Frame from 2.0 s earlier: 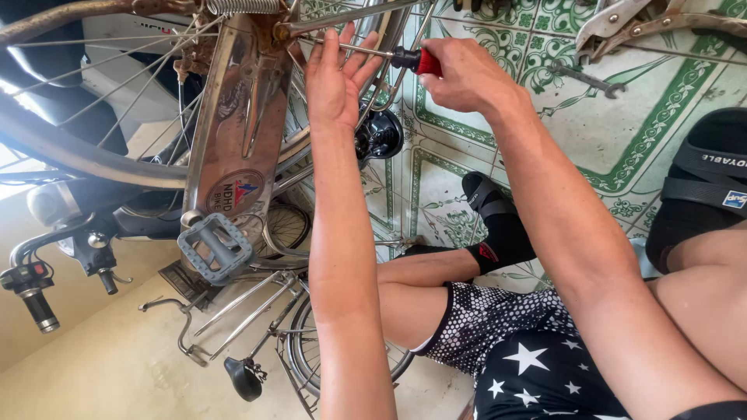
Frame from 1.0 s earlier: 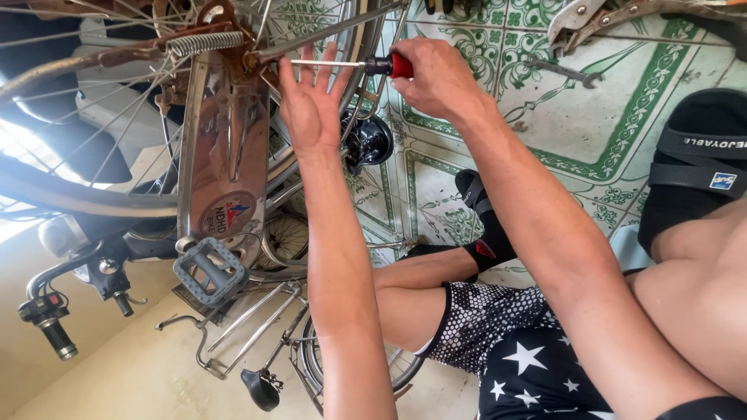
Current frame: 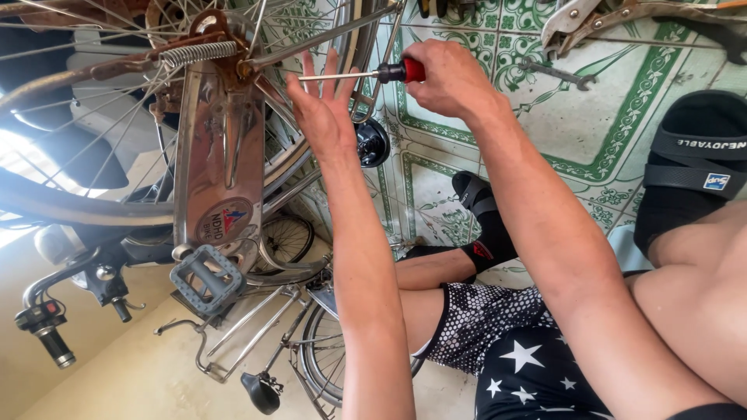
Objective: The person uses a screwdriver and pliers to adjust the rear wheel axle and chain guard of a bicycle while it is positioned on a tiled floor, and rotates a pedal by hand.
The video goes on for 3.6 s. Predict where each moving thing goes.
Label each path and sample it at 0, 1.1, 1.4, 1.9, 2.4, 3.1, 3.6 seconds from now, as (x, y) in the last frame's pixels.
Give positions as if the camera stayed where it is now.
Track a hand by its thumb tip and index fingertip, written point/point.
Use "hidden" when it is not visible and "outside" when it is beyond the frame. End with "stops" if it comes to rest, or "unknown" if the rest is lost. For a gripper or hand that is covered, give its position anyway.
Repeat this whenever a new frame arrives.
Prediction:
red and black handled screwdriver: (385, 73) (544, 23) (602, 81) (510, 144) (501, 158) stops
left hand: (288, 76)/(293, 59) (286, 257)/(295, 256) (333, 233)/(335, 236) (337, 296)/(335, 296) (247, 260)/(229, 252) (226, 93)/(195, 69) (228, 89)/(199, 73)
right hand: (414, 83)/(412, 71) (525, 73)/(534, 50) (584, 116)/(594, 109) (506, 172)/(526, 164) (472, 134)/(483, 141) (291, 60)/(284, 38) (274, 55)/(266, 44)

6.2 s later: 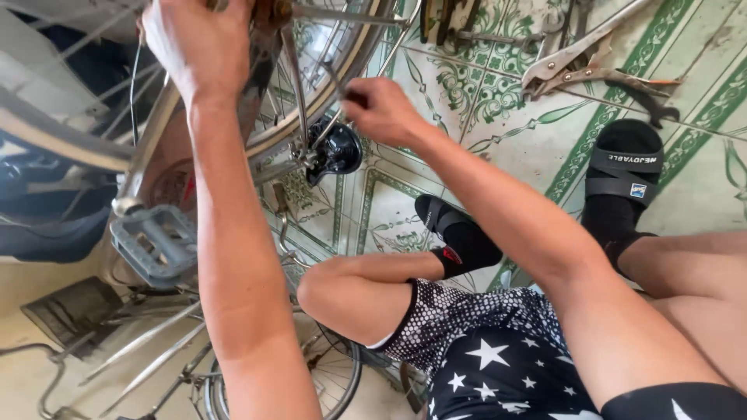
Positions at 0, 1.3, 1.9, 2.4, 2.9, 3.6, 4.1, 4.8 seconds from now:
small dark open-end wrench: (338, 84) (298, 64) (418, 110) (489, 137) stops
right hand: (347, 100)/(348, 100) (323, 90)/(322, 92) (451, 138)/(453, 133) (505, 111)/(512, 108) (577, 2)/outside outside unknown

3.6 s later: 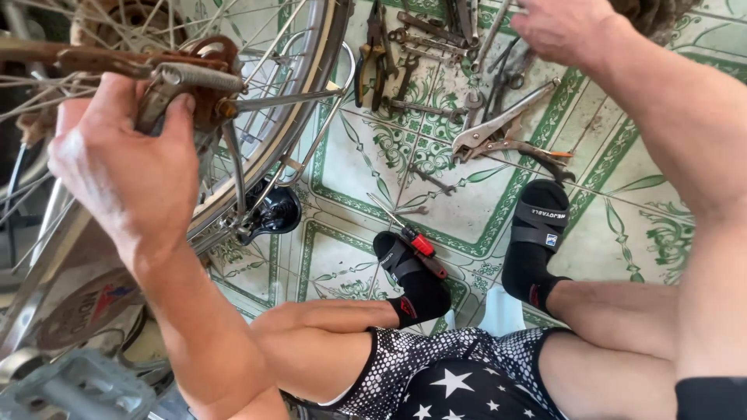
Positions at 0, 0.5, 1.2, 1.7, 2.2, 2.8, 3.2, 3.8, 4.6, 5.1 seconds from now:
thin dark metal rod tool: hidden hidden (317, 139) (307, 134) (302, 127) (304, 126) (296, 130) (311, 129) (326, 115) (363, 112)
left hand: (182, 113)/(158, 98) (191, 89)/(160, 68) (177, 116)/(147, 102) (190, 132)/(169, 121) (184, 137)/(162, 129) (179, 138)/(158, 135) (188, 138)/(166, 132) (195, 134)/(173, 125) (200, 125)/(179, 113) (203, 120)/(174, 109)

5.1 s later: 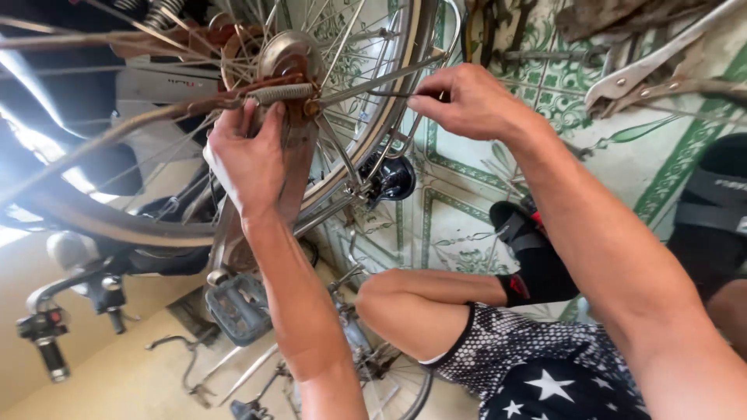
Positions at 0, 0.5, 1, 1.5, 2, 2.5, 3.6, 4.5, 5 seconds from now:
thin dark metal rod tool: (406, 96) (484, 160) (517, 194) stops
round metal brake cover: (289, 56) (289, 56) (264, 59) (236, 69) (216, 69) (205, 74) (244, 328) outside outside
left hand: (277, 106)/(259, 97) (267, 97)/(250, 94) (271, 105)/(252, 88) (264, 97)/(241, 77) (256, 97)/(234, 81) (263, 97)/(235, 73) (397, 229)/(347, 184) (411, 347)/(406, 347) (465, 315)/(460, 312)
right hand: (420, 116)/(423, 113) (508, 166)/(512, 160) (318, 30)/(308, 16) (303, 42)/(285, 13) (286, 52)/(259, 9) (291, 44)/(266, 19) (388, 185)/(366, 148) (432, 212)/(421, 185) (466, 205)/(457, 183)

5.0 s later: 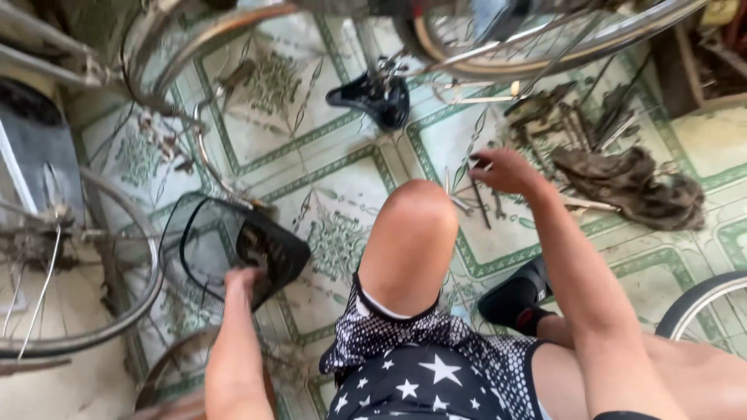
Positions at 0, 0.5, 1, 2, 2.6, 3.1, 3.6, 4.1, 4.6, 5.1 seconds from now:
round metal brake cover: (236, 292) (309, 292) (309, 292) (309, 292) hidden hidden hidden hidden hidden hidden
grey-blue bicycle pedal with crank: (500, 16) (500, 16) (500, 16) (500, 16) (500, 16) (500, 16) (585, 3) outside outside (329, 117)
spoked bicycle rear wheel: (560, 18) (560, 18) (560, 18) (560, 18) (560, 18) (560, 18) (560, 18) (560, 18) outside outside
left hand: (264, 265)/(247, 262) (242, 233)/(209, 239) (253, 154)/(237, 147) outside outside (230, 6)/outside (321, 44)/(296, 20) (322, 39)/(295, 14) (251, 48)/(246, 40) (139, 100)/(145, 90)
right hand: (473, 173)/(472, 157) (468, 160)/(468, 144) (590, 149)/(591, 130) outside outside outside (572, 20)/outside outside outside (318, 142)/(334, 81)

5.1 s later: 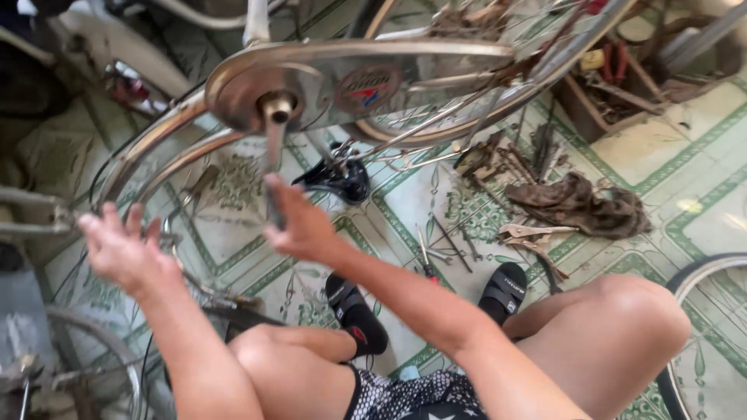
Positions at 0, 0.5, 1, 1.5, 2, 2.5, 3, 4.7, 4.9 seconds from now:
grey-blue bicycle pedal with crank: (274, 204) (304, 193) (303, 193) (414, 108) (133, 174) (250, 206) (248, 217) hidden (39, 163)
spoked bicycle rear wheel: (496, 26) (476, 49) (476, 53) (495, 38) (496, 48) (447, 107) (447, 107) hidden (423, 92)
small silver wrench: (440, 255) (440, 255) (440, 255) (440, 255) (440, 255) (433, 262) (429, 266) stops
left hand: (85, 225)/(91, 214) (153, 169)/(164, 158) (183, 160)/(196, 156) (170, 175)/(184, 177) (70, 231)/(95, 206) (256, 197)/(222, 180) (260, 208)/(222, 187) unknown
right hand: (266, 229)/(272, 174) (296, 212)/(308, 166) (301, 211)/(315, 163) (405, 131)/(430, 86) (127, 241)/(160, 137) (385, 259)/(391, 247) (433, 279)/(439, 275) (431, 277)/(430, 277) (424, 275)/(424, 276)

